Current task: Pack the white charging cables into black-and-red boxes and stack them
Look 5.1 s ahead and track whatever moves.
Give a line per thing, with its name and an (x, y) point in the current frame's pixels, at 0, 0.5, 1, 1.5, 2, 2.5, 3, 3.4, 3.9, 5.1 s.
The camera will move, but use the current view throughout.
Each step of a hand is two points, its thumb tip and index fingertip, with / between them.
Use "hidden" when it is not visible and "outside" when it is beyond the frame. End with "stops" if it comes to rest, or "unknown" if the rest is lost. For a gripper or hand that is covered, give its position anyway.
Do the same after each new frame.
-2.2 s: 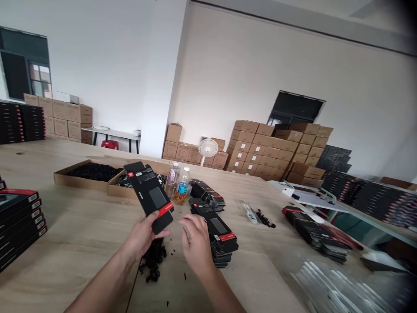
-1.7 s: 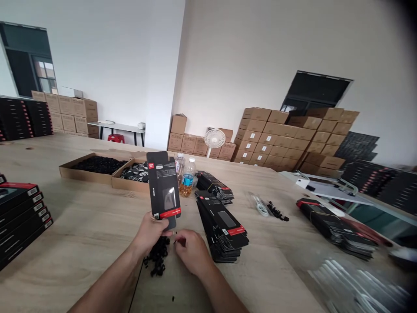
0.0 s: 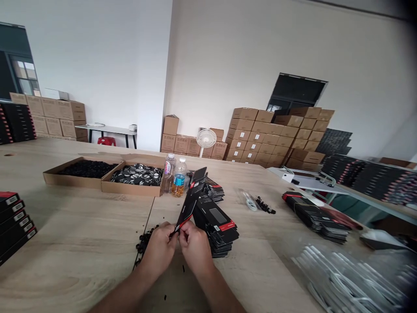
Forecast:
black-and-red window box: (190, 201) (178, 222) (168, 257) (165, 252) (183, 245) (171, 256) (169, 260) (171, 264) (175, 267) hidden
left hand: (178, 232)/(184, 237) (179, 231)/(185, 225) (180, 230)/(187, 240) (173, 221)/(188, 235) (186, 230)/(184, 238) (175, 222)/(172, 217) (175, 219)/(175, 217) (180, 227)/(182, 228) (182, 233)/(183, 220) unknown
right hand: (183, 232)/(178, 232) (187, 220)/(185, 229) (191, 221)/(190, 212) (199, 222)/(193, 218) (190, 219)/(185, 218) (182, 226)/(187, 209) (186, 222)/(184, 225) (188, 223)/(189, 223) (188, 227)/(191, 231) (246, 233)/(239, 236)

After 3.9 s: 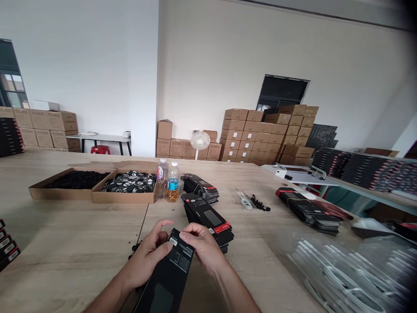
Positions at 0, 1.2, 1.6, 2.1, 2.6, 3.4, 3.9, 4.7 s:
black-and-red window box: (167, 276) hidden (196, 298) (182, 248) (170, 242) (186, 265) (193, 263) (192, 280)
white cable in clear tray: hidden (341, 279) (337, 283) (335, 290) outside (232, 269) (190, 262) (191, 286)
right hand: (179, 232)/(183, 236) (237, 233)/(232, 237) outside outside (266, 304)/(237, 275) (257, 299)/(239, 246) (208, 262)/(225, 228) (218, 273)/(212, 262)

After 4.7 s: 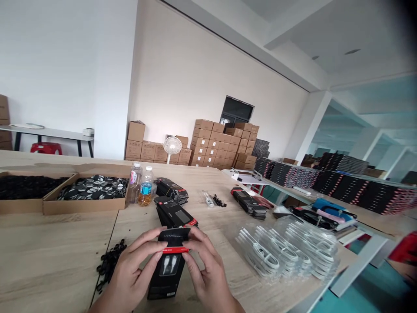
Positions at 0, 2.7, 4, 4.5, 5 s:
black-and-red window box: (168, 263) hidden outside stops
black-and-red window box: (176, 213) (183, 215) (121, 201) (130, 205) (134, 204)
left hand: (157, 250)/(167, 245) outside (133, 230)/(134, 223) (137, 235)/(139, 226) (137, 233)/(137, 227)
right hand: (188, 254)/(184, 247) (176, 241)/(174, 232) (134, 242)/(129, 243) (152, 243)/(144, 245) (154, 251)/(147, 254)

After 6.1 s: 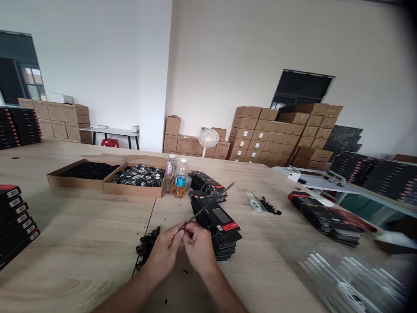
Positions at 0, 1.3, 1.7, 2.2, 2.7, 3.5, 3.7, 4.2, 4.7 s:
black-and-red window box: (205, 207) (163, 242) (170, 260) (187, 255) (165, 258) (170, 264) (171, 267) (174, 271) (175, 266)
left hand: (185, 229)/(192, 224) (166, 211)/(182, 220) (181, 233)/(187, 244) (186, 233)/(192, 248) (170, 219)/(168, 218) (176, 223)/(178, 221) (180, 229)/(182, 229) (182, 238)/(184, 224) (179, 231)/(183, 222)
right hand: (183, 231)/(180, 235) (185, 227)/(188, 236) (202, 216)/(200, 223) (197, 218)/(193, 217) (178, 232)/(174, 226) (192, 218)/(186, 222) (190, 221)/(188, 216) (190, 226)/(191, 232) (192, 221)/(184, 226)

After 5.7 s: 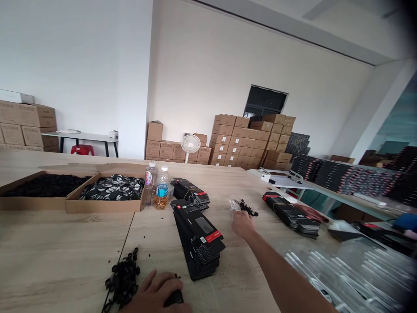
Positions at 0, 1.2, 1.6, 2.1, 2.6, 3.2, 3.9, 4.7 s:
black-and-red window box: (171, 297) (162, 249) (165, 255) (171, 249) (181, 252) (174, 290) (178, 310) (179, 300)
white cable in clear tray: (235, 208) (241, 290) (233, 270) (201, 249) (169, 273) outside hidden hidden
left hand: (166, 310)/(187, 307) (130, 266)/(148, 235) (133, 274)/(153, 241) (151, 274)/(159, 241) (171, 276)/(164, 239) (159, 276)/(171, 267) (169, 297)/(184, 287) (169, 288)/(177, 254)
right hand: (236, 222)/(230, 215) (258, 277)/(230, 255) (264, 292)/(240, 248) (217, 251)/(228, 215) (191, 254)/(191, 233) (202, 275)/(197, 274) (198, 301)/(196, 294) (200, 280)/(195, 273)

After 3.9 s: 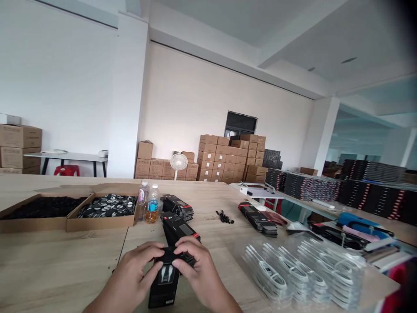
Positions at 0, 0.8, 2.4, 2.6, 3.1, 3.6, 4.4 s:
black-and-red window box: (165, 276) (166, 275) outside outside outside outside hidden
black-and-red window box: (181, 230) (181, 230) (138, 223) (131, 218) (129, 216) (131, 219) (155, 230)
small black plastic clip: hidden hidden hidden hidden (133, 263) (153, 250) hidden
left hand: (159, 260)/(167, 256) (159, 262)/(164, 241) (143, 230)/(154, 230) (139, 225)/(144, 226) (135, 244)/(135, 239) (142, 242)/(142, 243) (149, 253)/(157, 253)
right hand: (175, 260)/(174, 256) (177, 251)/(174, 249) (154, 249)/(148, 242) (144, 243)/(140, 238) (139, 263)/(134, 263) (153, 251)/(150, 253) (157, 253)/(151, 254)

